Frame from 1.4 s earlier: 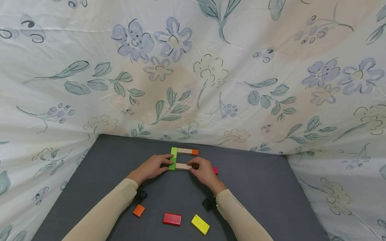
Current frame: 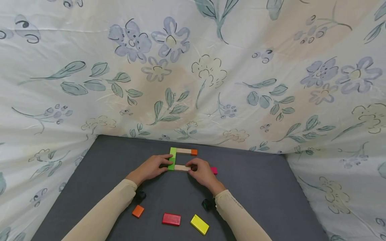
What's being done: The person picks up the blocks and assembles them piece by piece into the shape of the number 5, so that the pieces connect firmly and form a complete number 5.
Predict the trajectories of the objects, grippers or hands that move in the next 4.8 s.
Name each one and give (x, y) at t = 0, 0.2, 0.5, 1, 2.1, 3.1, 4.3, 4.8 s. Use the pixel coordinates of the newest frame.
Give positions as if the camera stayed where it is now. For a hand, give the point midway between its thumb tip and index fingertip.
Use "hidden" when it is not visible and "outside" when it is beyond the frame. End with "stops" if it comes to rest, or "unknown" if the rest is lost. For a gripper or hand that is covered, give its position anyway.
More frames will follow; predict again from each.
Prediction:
right hand: (188, 170) (188, 169) (190, 165) (210, 157) (221, 167) (216, 173) (215, 172) (213, 170)

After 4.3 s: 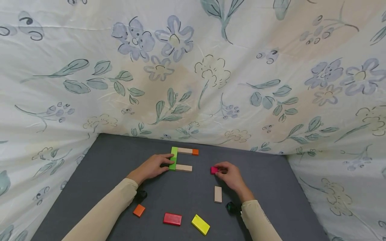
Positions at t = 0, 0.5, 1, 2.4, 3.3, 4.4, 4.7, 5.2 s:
small pink square block: (214, 170) (212, 168) (210, 166) (199, 166) (195, 169) stops
right hand: (217, 171) (214, 169) (212, 168) (200, 168) (197, 170) (197, 172) (200, 170) (215, 169)

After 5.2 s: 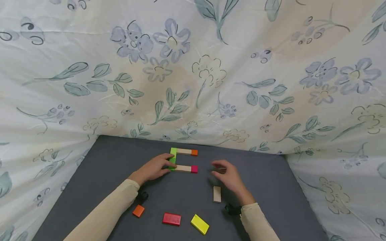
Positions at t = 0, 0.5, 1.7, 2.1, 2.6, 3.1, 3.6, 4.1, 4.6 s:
plain wooden rectangular block: (217, 194) (217, 194) (216, 192) (216, 191) (216, 191) (215, 191) (213, 189) (208, 186) (203, 182)
right hand: (213, 169) (225, 177) (218, 189) (217, 190) (217, 192) (216, 193) (214, 191) (209, 188) (204, 183)

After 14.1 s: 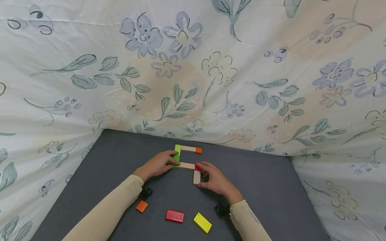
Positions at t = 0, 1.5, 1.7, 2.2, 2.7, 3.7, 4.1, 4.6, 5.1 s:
yellow rectangular block: (203, 223) (203, 223) (203, 223) (203, 223) (203, 223) (203, 223) (204, 223) (203, 221) (202, 211)

